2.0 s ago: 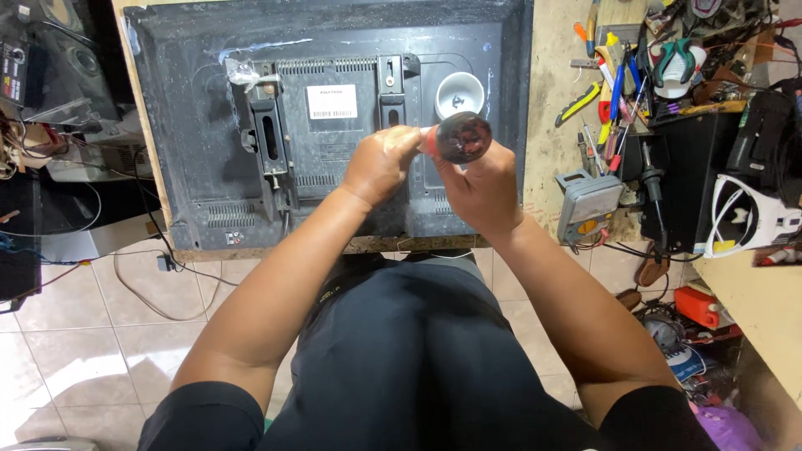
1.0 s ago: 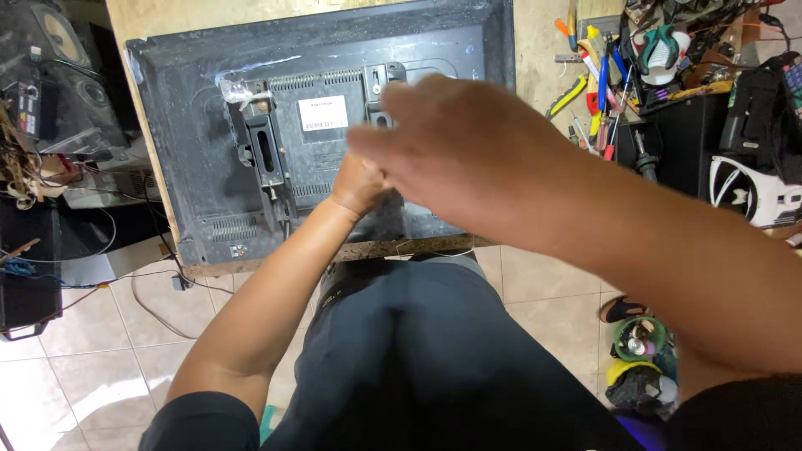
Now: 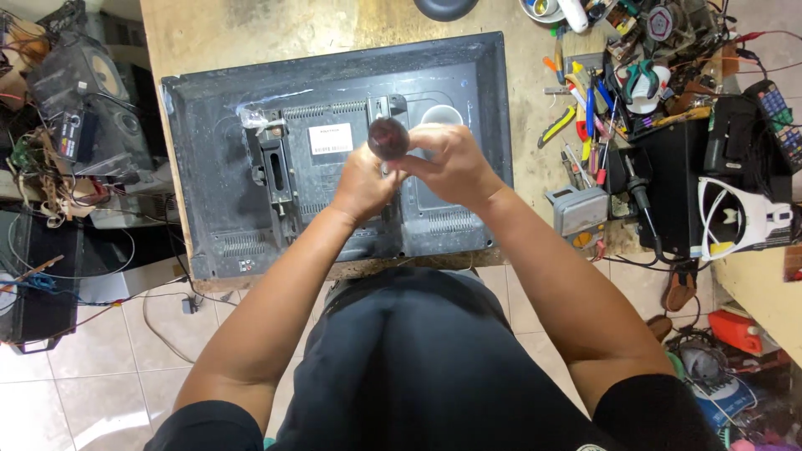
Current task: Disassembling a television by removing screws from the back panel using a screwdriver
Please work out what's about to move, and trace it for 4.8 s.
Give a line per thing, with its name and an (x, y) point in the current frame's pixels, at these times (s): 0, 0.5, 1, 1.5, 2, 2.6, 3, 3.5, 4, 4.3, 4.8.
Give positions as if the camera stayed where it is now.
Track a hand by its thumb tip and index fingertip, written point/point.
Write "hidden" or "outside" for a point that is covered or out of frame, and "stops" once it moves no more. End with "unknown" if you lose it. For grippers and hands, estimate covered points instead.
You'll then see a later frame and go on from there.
long screwdriver with red and black handle: (387, 142) (366, 156) (391, 136) (493, 84) (429, 140) (496, 104) (579, 108) (416, 70) (397, 77) (405, 83) (556, 101)
left hand: (404, 165)/(397, 170) (397, 163)/(384, 167) (398, 166)/(389, 171) (414, 169)/(419, 152) (407, 167)/(408, 170) (425, 168)/(430, 144) (444, 145)/(443, 132) (407, 114)/(405, 116) (394, 115)/(396, 115) (394, 113)/(395, 113) (399, 147)/(368, 143)
right hand: (386, 160)/(393, 156) (378, 168)/(383, 162) (389, 159)/(391, 160) (444, 122)/(446, 120) (420, 151)/(419, 158) (451, 132)/(452, 133) (499, 110)/(495, 116) (422, 86)/(415, 93) (400, 86)/(398, 97) (405, 86)/(404, 100) (474, 93)/(476, 86)

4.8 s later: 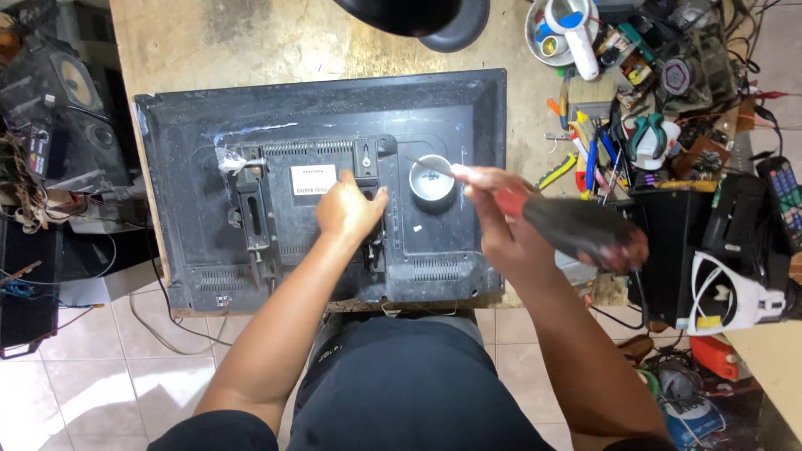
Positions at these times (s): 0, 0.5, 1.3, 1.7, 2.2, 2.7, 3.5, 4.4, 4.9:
long screwdriver with red and black handle: (545, 215) (511, 210) (486, 192) (427, 184) (397, 132) (424, 117) (414, 114) (418, 107) (419, 100)
left hand: (385, 195)/(353, 186) (385, 192)/(355, 192) (378, 191)/(350, 187) (379, 151)/(378, 128) (389, 142)/(394, 132) (401, 142)/(386, 132) (399, 137)/(398, 128) (381, 146)/(408, 112) (394, 131)/(386, 127)
right hand: (459, 191)/(461, 185) (439, 183)/(445, 183) (412, 154)/(427, 154) (377, 148)/(394, 147) (311, 176)/(330, 89) (395, 139)/(384, 129) (368, 139)/(410, 79) unknown

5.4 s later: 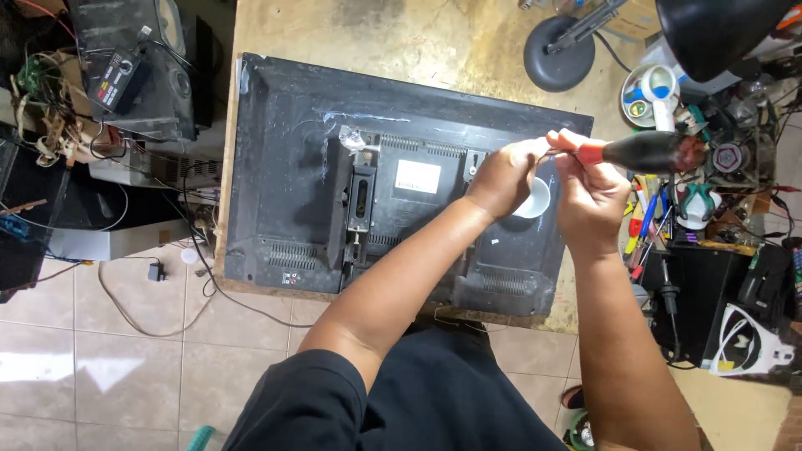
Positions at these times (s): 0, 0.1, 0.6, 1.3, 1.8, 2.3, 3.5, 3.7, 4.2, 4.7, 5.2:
long screwdriver with red and black handle: (620, 152) (620, 146) (614, 155) (656, 169) outside (801, 264) (503, 140) (499, 141) (505, 146) (449, 130) (466, 131)
left hand: (546, 159)/(543, 165) (536, 157)/(533, 168) (535, 153)/(529, 162) (476, 159)/(485, 148) (521, 194)/(522, 189) (532, 191)/(540, 179) (427, 149)/(441, 148) (425, 151)/(437, 150) (429, 130)/(430, 151) (447, 137)/(461, 142) (452, 142)/(460, 148)
right hand: (559, 151)/(562, 140) (561, 151)/(561, 132) (540, 152)/(561, 154) (590, 166)/(585, 158) (707, 230)/(702, 216) (665, 217)/(670, 205) (440, 83)/(466, 79) (441, 88)/(469, 83) (447, 107)/(523, 82) (475, 155)/(446, 135) (474, 149)/(463, 120)

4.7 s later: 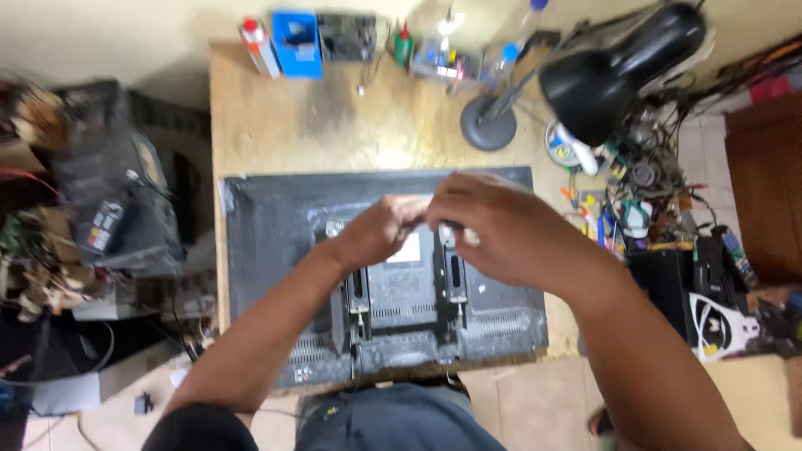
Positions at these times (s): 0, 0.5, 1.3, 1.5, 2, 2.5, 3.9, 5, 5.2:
long screwdriver with red and black handle: (432, 219) (444, 214) (442, 188) (445, 182) (418, 192) (434, 202) (446, 192) (447, 192) (434, 193)
left hand: (429, 221)/(440, 222) (431, 221)/(439, 225) (421, 206)/(420, 203) (429, 207)/(426, 203) (415, 217)/(419, 218) (404, 219)/(406, 220) (372, 269)/(338, 261) (417, 211)/(413, 208) (414, 210)/(409, 207)
right hand: (460, 238)/(435, 229) (456, 231)/(442, 212) (446, 232)/(450, 166) (423, 215)/(437, 198) (417, 216)/(417, 217) (413, 218)/(423, 212) (416, 207)/(421, 200) (413, 201)/(423, 196) (424, 205)/(434, 209)

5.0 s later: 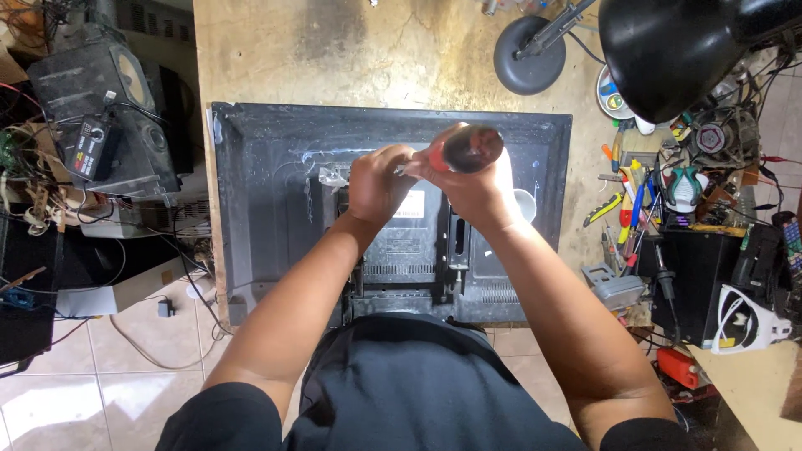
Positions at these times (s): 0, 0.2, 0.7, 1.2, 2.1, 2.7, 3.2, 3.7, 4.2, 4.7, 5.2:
long screwdriver with red and black handle: (456, 152) (440, 151) (436, 144) (470, 174) (362, 171) (372, 158) (344, 174) (362, 173) (344, 147) (337, 139) (353, 103)
left hand: (421, 168)/(416, 164) (417, 167)/(410, 163) (413, 173)/(402, 167) (321, 174)/(310, 165) (317, 185)/(323, 167) (352, 182)/(353, 183) (349, 209)/(348, 205) (340, 175)/(348, 162) (334, 170)/(339, 158) (351, 159)/(359, 150) (341, 148)/(346, 131)
right hand: (411, 163)/(423, 158) (424, 167)/(435, 174) (404, 170)/(413, 167) (389, 174)/(383, 175) (298, 171)/(293, 168) (314, 161)/(314, 157) (294, 168)/(292, 167) (311, 176)/(314, 171) (282, 183)/(290, 180) (260, 162)/(281, 138) (377, 97)/(352, 105)

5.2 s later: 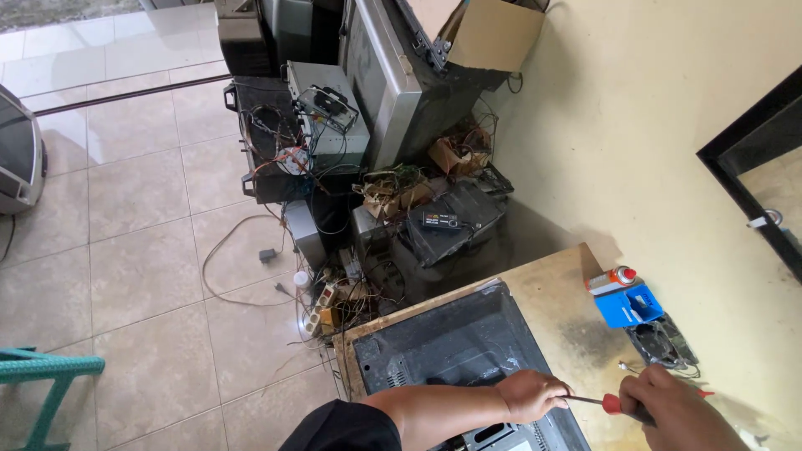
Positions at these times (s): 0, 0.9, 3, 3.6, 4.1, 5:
long screwdriver with red and black handle: (617, 405) (613, 400) (612, 408) (639, 442) outside outside
left hand: (566, 400)/(574, 398) (573, 403)/(589, 389) (566, 412)/(570, 394) (534, 382)/(542, 382) (533, 410)/(551, 398) outside
right hand: (647, 428)/(628, 410) (617, 426)/(625, 395) (579, 395)/(572, 388) (584, 408)/(596, 388) outside outside

